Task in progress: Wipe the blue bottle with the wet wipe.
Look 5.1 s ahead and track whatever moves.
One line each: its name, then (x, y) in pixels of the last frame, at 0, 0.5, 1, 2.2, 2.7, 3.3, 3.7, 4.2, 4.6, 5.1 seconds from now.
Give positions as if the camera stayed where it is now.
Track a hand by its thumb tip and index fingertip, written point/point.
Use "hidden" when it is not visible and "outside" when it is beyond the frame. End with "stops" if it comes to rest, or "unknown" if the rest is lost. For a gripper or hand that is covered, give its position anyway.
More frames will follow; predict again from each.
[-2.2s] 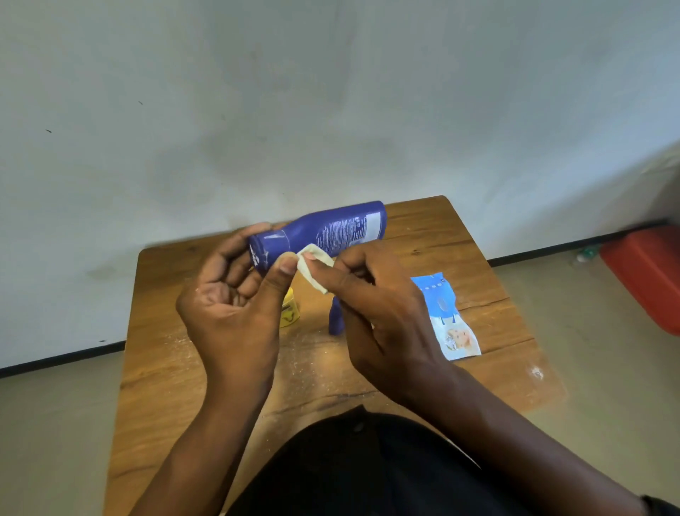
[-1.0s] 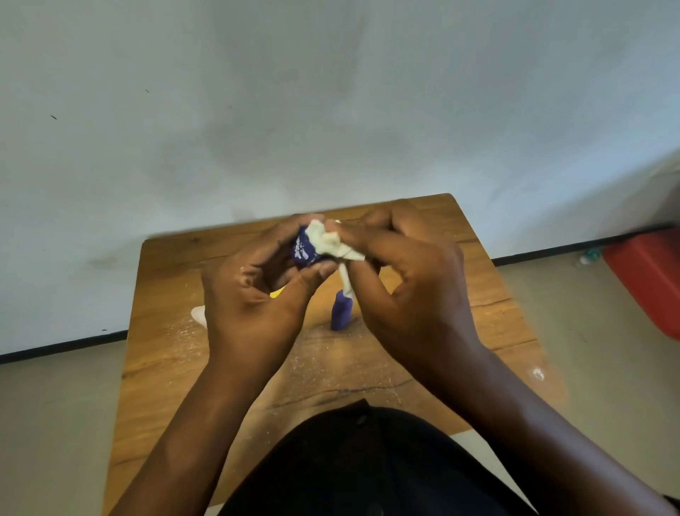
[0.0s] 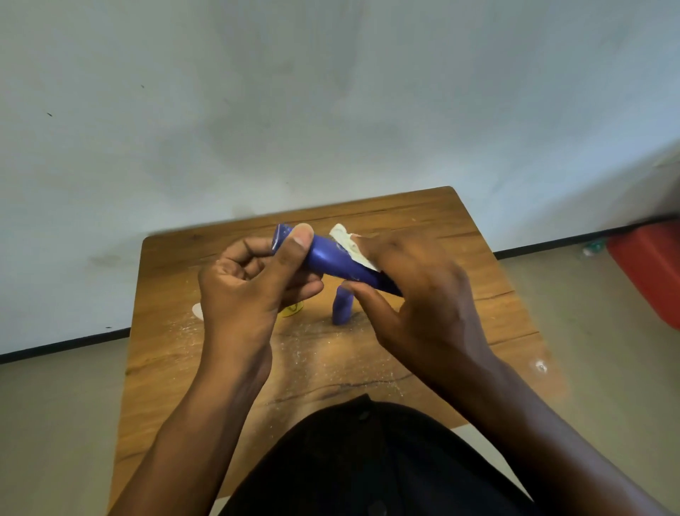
blue lotion bottle with white label: (334, 260) (337, 263) (308, 257) (343, 264) (344, 270) (336, 276) (343, 278) (335, 274) (353, 278) (350, 275)
white wet wipe: (350, 245) (375, 244) (321, 259) (342, 189) (346, 216) (366, 248) (366, 231) (356, 226) (366, 212) (373, 203)
left hand: (299, 234)/(295, 242) (336, 267)/(334, 236) (310, 259)/(315, 239) (342, 278)/(344, 241) (341, 283)/(343, 251) (335, 289)/(344, 251) (343, 288)/(347, 243) (334, 282)/(337, 239) (346, 289)/(351, 251) (343, 288)/(348, 249)
right hand: (349, 281)/(358, 237) (364, 253)/(366, 237) (357, 287)/(332, 251) (379, 204)/(348, 207) (394, 217)/(368, 210) (396, 228)/(382, 240) (379, 238)/(363, 225) (369, 235)/(351, 219) (386, 197)/(359, 226) (383, 206)/(360, 223)

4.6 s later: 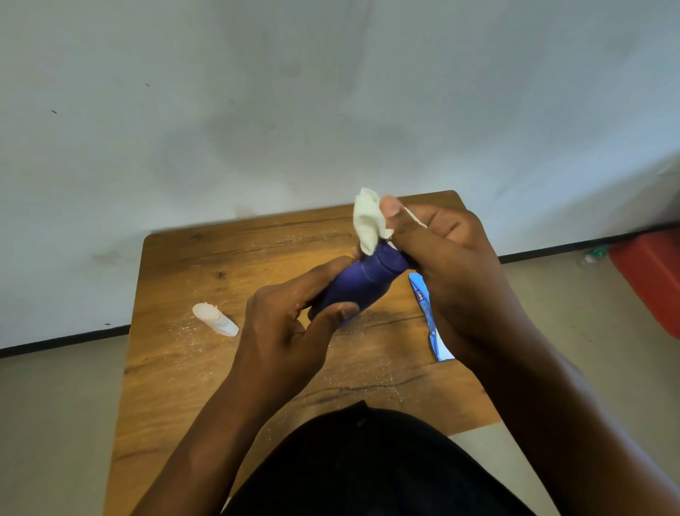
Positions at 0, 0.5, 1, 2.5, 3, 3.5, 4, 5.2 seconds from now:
blue lotion bottle with white label: (356, 285) (353, 283) (346, 270) (345, 272) (344, 274) (362, 271) (352, 275) (344, 272)
white wet wipe: (371, 220) (378, 211) (382, 202) (347, 227) (345, 231) (409, 230) (395, 218) (361, 211)
left hand: (349, 296)/(354, 258) (346, 296)/(351, 256) (339, 289)/(345, 249) (335, 276)/(335, 242) (343, 283)/(339, 244) (354, 288)/(352, 245) (352, 285)/(350, 245) (349, 276)/(351, 245)
right hand: (392, 206)/(364, 235) (389, 216)/(365, 231) (420, 201)/(379, 208) (372, 227)/(366, 199) (377, 236)/(370, 216) (396, 224)/(402, 208) (421, 213)/(393, 205) (355, 226)/(359, 200)

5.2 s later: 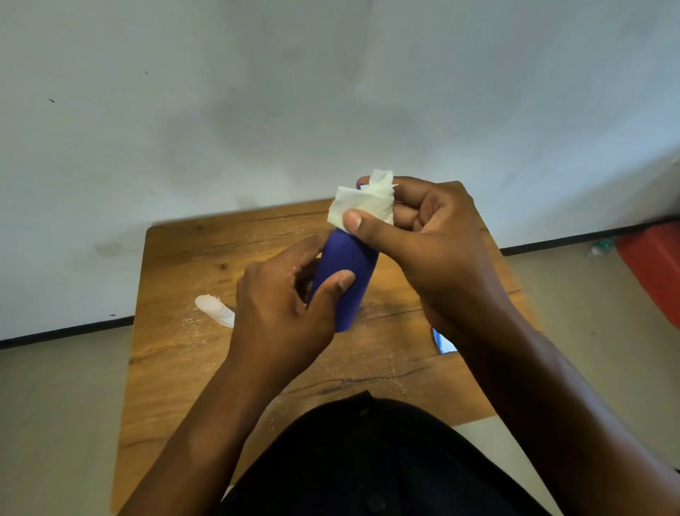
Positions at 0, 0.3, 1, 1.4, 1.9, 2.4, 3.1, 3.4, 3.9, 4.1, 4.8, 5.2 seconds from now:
blue lotion bottle with white label: (346, 265) (360, 266) (369, 264) (352, 262) (320, 258) (314, 309) (283, 272) (283, 278) (275, 267) (281, 274) (275, 272) (270, 264)
white wet wipe: (363, 202) (396, 173) (403, 179) (385, 189) (331, 272) (305, 283) (311, 269) (310, 258) (299, 286) (311, 261) (302, 264) (296, 289)
left hand: (351, 268)/(353, 237) (358, 272)/(382, 255) (355, 268)/(363, 234) (345, 263)/(346, 232) (291, 240)/(324, 240) (285, 239)/(321, 265) (251, 256)/(296, 261) (257, 251)/(294, 258) (243, 241)/(282, 253) (242, 243)/(279, 253) (235, 239)/(275, 250) (230, 236)/(266, 245)
right hand: (358, 218)/(362, 190) (367, 208)/(344, 181) (427, 176)/(365, 170) (401, 203)/(394, 185) (353, 292)/(341, 272) (334, 291)/(316, 283) (332, 293)/(326, 278) (324, 279)/(321, 265) (315, 303)/(312, 292) (329, 278)/(325, 271) (322, 282)/(319, 275) (314, 301)/(311, 294)

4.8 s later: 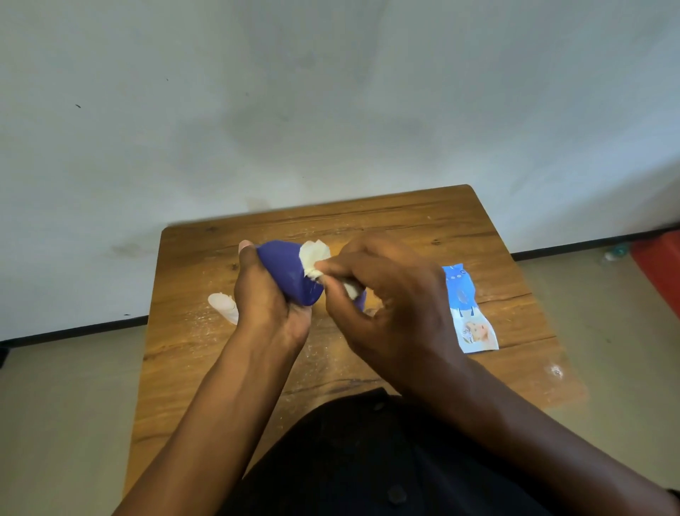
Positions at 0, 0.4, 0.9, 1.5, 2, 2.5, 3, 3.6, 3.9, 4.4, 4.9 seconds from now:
blue lotion bottle with white label: (287, 269) (283, 262) (295, 255) (299, 245) (312, 239) (310, 242) (314, 265) (324, 281) (332, 288) (333, 282) (351, 278)
white wet wipe: (316, 259) (309, 283) (304, 301) (321, 257) (333, 260) (354, 239) (388, 272) (322, 270) (329, 281) (358, 288) (352, 255)
left hand: (249, 237)/(287, 248) (245, 233)/(279, 243) (245, 229)/(282, 238) (245, 224)/(280, 231) (253, 219)/(283, 226) (258, 220)/(281, 226) (303, 218)/(316, 221) (298, 239)/(326, 243) (308, 247)/(328, 249) (304, 243)/(324, 241) (324, 239)/(344, 235)
right hand: (334, 276)/(331, 269) (327, 294)/(323, 288) (320, 308)/(317, 301) (349, 273)/(337, 261) (354, 278)/(340, 273) (358, 265)/(355, 232) (378, 252)/(376, 245) (347, 275)/(334, 265) (350, 287)/(338, 277) (376, 292)/(364, 281) (371, 267)/(367, 249)

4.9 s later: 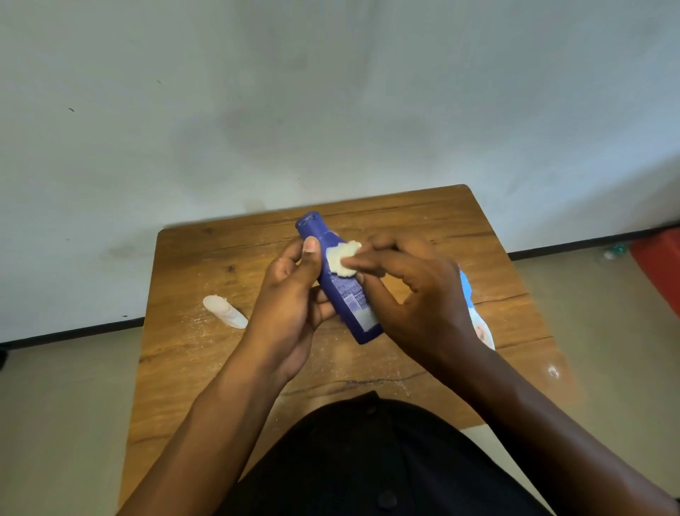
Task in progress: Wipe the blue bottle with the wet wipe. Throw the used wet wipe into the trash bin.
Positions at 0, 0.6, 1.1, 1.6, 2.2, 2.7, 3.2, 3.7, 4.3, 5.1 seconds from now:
blue lotion bottle with white label: (341, 282) (357, 240) (403, 246) (401, 277) (401, 282) (401, 280) (398, 278) stops
white wet wipe: (342, 259) (407, 297) (433, 293) (426, 292) (431, 291) (432, 294) (399, 269) (284, 305) (149, 353) (140, 341)
left hand: (314, 242)/(336, 238) (351, 210)/(351, 217) (403, 249)/(408, 230) (396, 275)/(406, 261) (402, 284)/(407, 267) (400, 283)/(403, 255) (446, 263)/(439, 236) (271, 322)/(269, 289) (75, 373)/(80, 349) (97, 351)/(90, 339)
right hand: (362, 271)/(357, 252) (428, 295)/(423, 283) (470, 281)/(473, 270) (469, 278)/(466, 269) (469, 277)/(470, 270) (468, 279)/(468, 272) (440, 263)/(437, 257) (291, 302)/(282, 292) (73, 363)/(70, 359) (112, 357)/(96, 354)

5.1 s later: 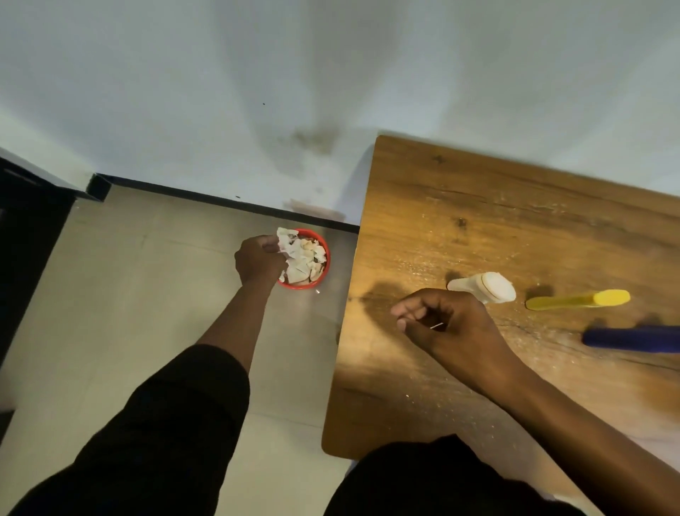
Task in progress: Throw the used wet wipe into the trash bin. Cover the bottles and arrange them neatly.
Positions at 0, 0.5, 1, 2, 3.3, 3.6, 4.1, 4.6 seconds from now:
white bottle: (483, 287) (483, 287) (487, 292) (496, 291) (505, 289) (518, 293) stops
yellow bottle: (579, 300) (579, 300) (581, 303) (584, 309) (536, 294) (547, 289) stops
left hand: (288, 262)/(278, 243) (358, 270)/(362, 256) (486, 311)/(513, 268) (503, 301)/(508, 269) (499, 301)/(510, 259) (533, 300)/(543, 243) outside outside
right hand: (402, 323)/(395, 316) (442, 316)/(433, 306) (590, 322)/(584, 302) (611, 310)/(592, 289) (550, 296)/(534, 266) (560, 298)/(553, 259) outside outside

